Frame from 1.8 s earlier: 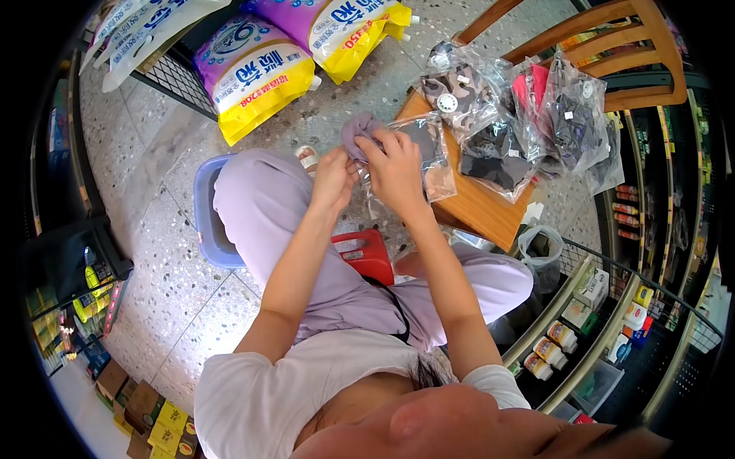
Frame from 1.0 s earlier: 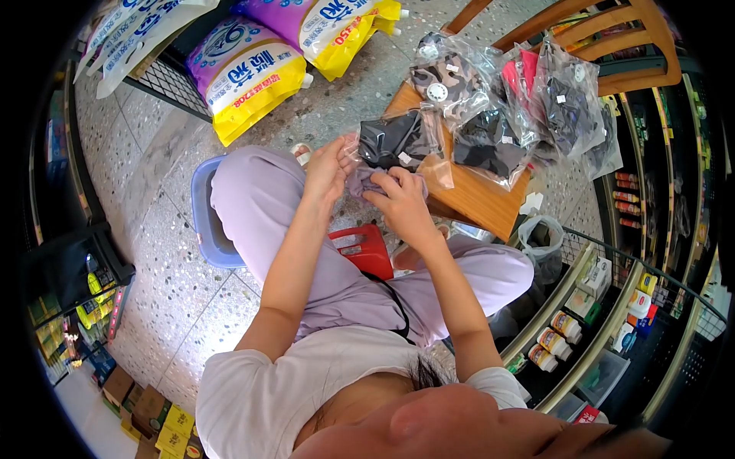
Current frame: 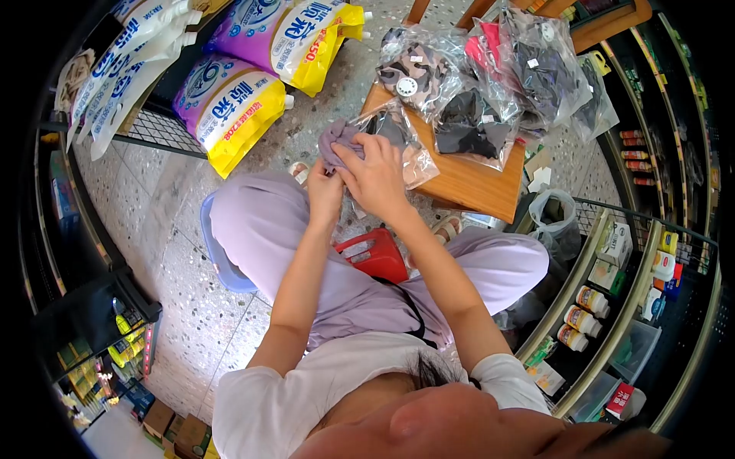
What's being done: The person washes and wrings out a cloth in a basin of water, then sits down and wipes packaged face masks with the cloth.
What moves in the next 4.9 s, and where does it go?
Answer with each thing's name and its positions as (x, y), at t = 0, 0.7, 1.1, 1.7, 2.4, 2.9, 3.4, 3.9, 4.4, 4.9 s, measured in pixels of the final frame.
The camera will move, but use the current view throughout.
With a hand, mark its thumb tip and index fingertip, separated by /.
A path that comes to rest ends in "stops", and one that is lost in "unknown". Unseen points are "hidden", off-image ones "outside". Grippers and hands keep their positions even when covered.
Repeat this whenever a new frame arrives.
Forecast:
purple cloth: (338, 141) (376, 116) (386, 126) (422, 178) (475, 191) (431, 165) (344, 159) (332, 132) (339, 144) (369, 172)
black mask in clear packet: (396, 143) (362, 159) (366, 159) (375, 156) (401, 157) (383, 154) (391, 143) (400, 150) (407, 155) (411, 168)
left hand: (346, 165)/(344, 150) (352, 159)/(347, 155) (351, 159)/(347, 154) (351, 158)/(346, 153) (370, 181)/(383, 173) (338, 176)/(330, 162) (357, 180)/(341, 149) (360, 181)/(343, 151) (360, 189)/(350, 165) (365, 196)/(353, 163)
right hand: (346, 169)/(339, 146) (382, 139)/(378, 118) (394, 152)/(387, 132) (431, 202)/(425, 182) (476, 203)/(480, 186) (438, 186)/(440, 164) (361, 179)/(343, 164) (337, 149)/(326, 135) (350, 174)/(337, 154) (380, 201)/(366, 180)

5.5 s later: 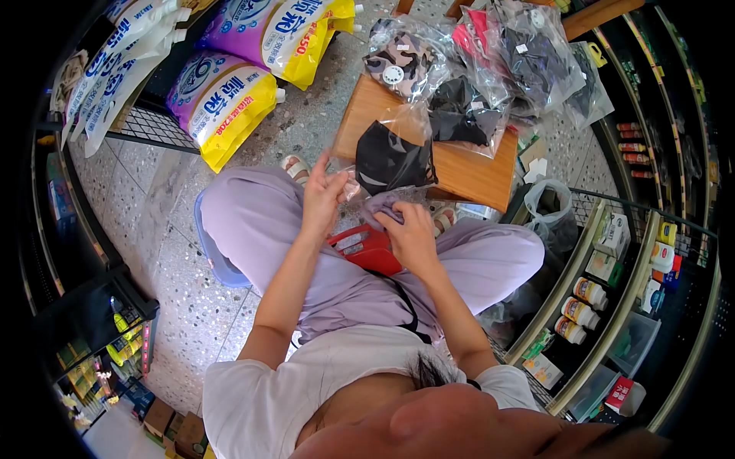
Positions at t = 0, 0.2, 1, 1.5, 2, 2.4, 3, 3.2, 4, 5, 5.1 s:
purple cloth: (380, 209) (396, 218) (372, 123) (390, 120) (414, 145) (448, 191) (473, 213) (474, 251) (492, 234) (484, 167) (482, 173)
black mask in clear packet: (393, 155) (382, 153) (361, 165) (365, 165) (364, 180) (372, 184) (552, 231) (551, 230) (496, 207) stops
left hand: (345, 173)/(329, 152) (342, 170)/(328, 154) (357, 181)/(346, 162) (355, 181)/(346, 165) (343, 194)/(333, 171) (347, 201)/(332, 171) (541, 233)/(541, 208) (543, 230)/(544, 213) (502, 222)/(495, 212) (431, 128)/(425, 118) (427, 133)/(418, 121)
right hand: (394, 231)/(380, 214) (410, 236)/(400, 220) (380, 146)/(374, 126) (399, 142)/(392, 122) (418, 170)/(413, 148) (448, 216)/(448, 196) (472, 235)/(470, 230) (492, 233)/(491, 228) (499, 235)/(498, 228) (490, 167)/(487, 151) (488, 177)/(485, 161)

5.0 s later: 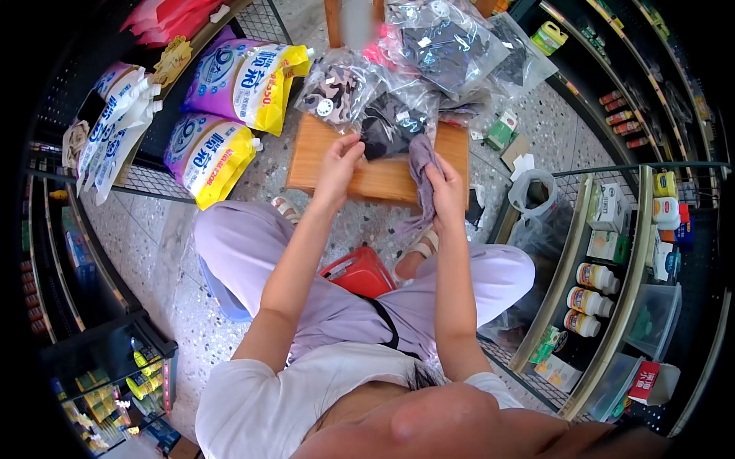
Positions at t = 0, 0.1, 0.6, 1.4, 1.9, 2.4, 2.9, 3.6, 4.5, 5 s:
purple cloth: (421, 166) (422, 173) (424, 221) (391, 163) (375, 171) (395, 147) (432, 143) (375, 159) (389, 213) (375, 198)
black mask in clear packet: (393, 124) (393, 132) (391, 182) (399, 174) (412, 170) (393, 186) (402, 185) (415, 179) (402, 174) (402, 171)
left hand: (361, 143)/(359, 136) (357, 149)/(354, 141) (366, 204)/(348, 180) (371, 203)/(369, 194) (381, 203)/(387, 208) (374, 201)/(378, 212) (373, 199)/(376, 208) (372, 204)/(383, 205) (364, 202)/(374, 200) (366, 204)/(373, 202)
right hand: (425, 165)/(423, 151) (427, 175)/(424, 162) (430, 224)/(427, 209) (400, 184)/(396, 164) (388, 191)/(379, 174) (405, 162)/(401, 146) (436, 156)/(437, 142) (383, 175)/(380, 156) (402, 231)/(393, 217) (384, 219)/(380, 199)

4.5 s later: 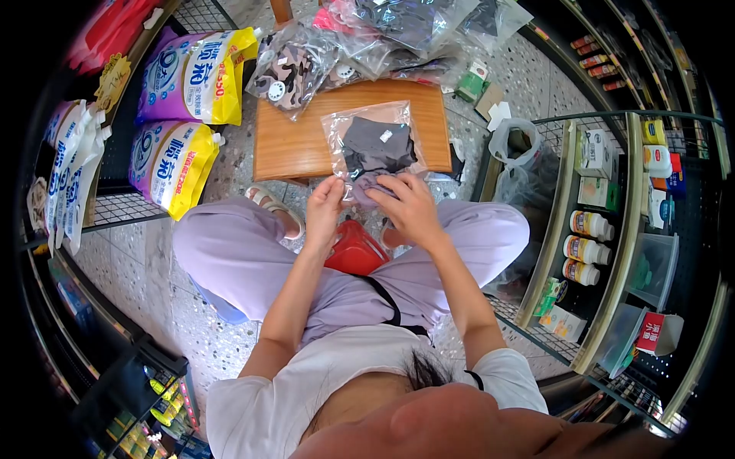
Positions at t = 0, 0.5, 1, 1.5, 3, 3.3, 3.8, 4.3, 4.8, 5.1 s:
purple cloth: (367, 189) (350, 176) (392, 143) (442, 130) (337, 142) (312, 153) (353, 106) (422, 103) (387, 150) (332, 175)
black mask in clear packet: (376, 143) (375, 140) (366, 145) (370, 146) (368, 131) (369, 132) (350, 146) (365, 141) (359, 138) (366, 136)
left hand: (339, 181)/(349, 177) (341, 183)/(349, 179) (344, 182)/(349, 175) (339, 181)/(345, 175) (335, 175)/(346, 185) (335, 175)/(347, 185) (336, 175)/(345, 189) (337, 175)/(347, 188) (344, 182)/(356, 195) (340, 185)/(351, 192)
right hand: (385, 206)/(373, 193) (364, 197)/(355, 177) (398, 164)/(395, 143) (446, 146)/(448, 129) (356, 165)/(348, 140) (330, 167)/(317, 152) (365, 121)/(358, 105) (427, 119)/(426, 101) (400, 170)/(397, 148) (348, 193)/(338, 173)

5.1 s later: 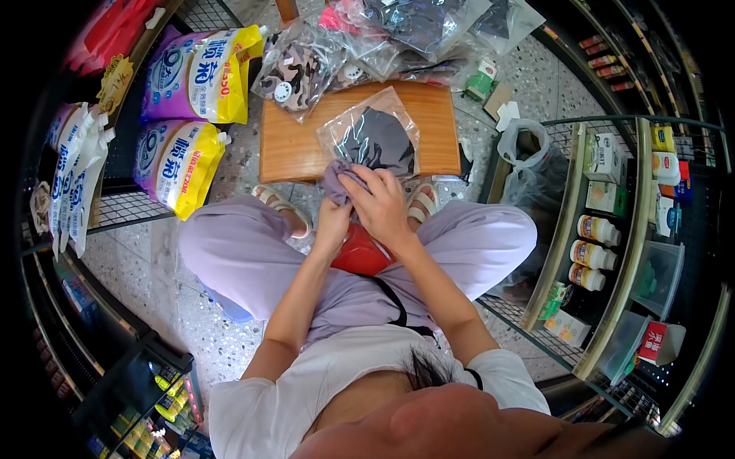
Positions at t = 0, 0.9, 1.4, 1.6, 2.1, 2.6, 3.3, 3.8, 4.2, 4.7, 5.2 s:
purple cloth: (340, 179) (460, 138) (340, 174) (322, 150) (332, 120) (404, 109) (440, 210) (441, 214) (454, 200) (471, 182) (469, 170)
black mask in clear packet: (374, 138) (370, 143) (373, 132) (381, 131) (371, 142) (371, 146) (442, 138) (489, 155) (466, 168) stops
left hand: (348, 187)/(359, 195) (349, 189)/(362, 193) (345, 182)/(359, 185) (346, 182)/(359, 185) (348, 181)/(360, 188) (346, 181)/(356, 189) (435, 177)/(439, 185) (498, 174)/(489, 186) (479, 185)/(474, 190) (354, 129)/(347, 117) (303, 141)/(302, 138)
right hand: (356, 197)/(346, 177) (464, 151)/(466, 134) (358, 186)/(344, 170) (340, 165)/(326, 149) (348, 131)/(334, 116) (412, 125)/(407, 107) (456, 182)/(455, 174) (465, 188)/(464, 180) (451, 185)/(448, 180) (476, 182)/(479, 172) (469, 175)/(476, 161)

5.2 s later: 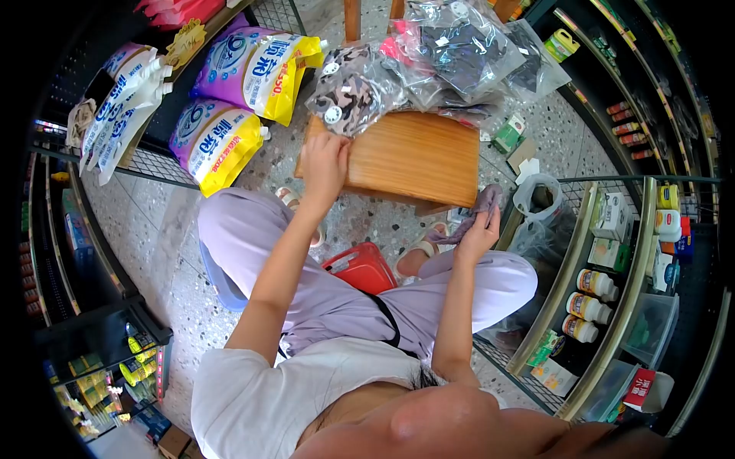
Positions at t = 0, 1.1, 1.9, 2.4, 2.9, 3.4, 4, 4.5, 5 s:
purple cloth: (483, 207) (423, 180) (397, 159) (423, 152) (457, 173) (384, 158) (356, 143) (370, 122) (438, 143)
camouflage mask in clear packet: (348, 99) (389, 147) (397, 145) (397, 151) (370, 150) (366, 152) (372, 175) (367, 173) (372, 163)
left hand: (345, 146)/(345, 143) (339, 159)/(337, 158) (388, 197)/(390, 211) (385, 197)/(387, 210) (321, 173)/(331, 191) (361, 187)/(371, 200) (356, 194)/(357, 209) (351, 190)/(354, 206) (340, 182)/(348, 198)
right hand: (483, 210)/(491, 200) (428, 194)/(427, 173) (409, 178)/(402, 158) (431, 168)/(429, 150) (461, 188)/(462, 171) (398, 180)/(391, 158) (372, 157)/(360, 139) (383, 134)/(377, 119) (447, 158)/(443, 140)

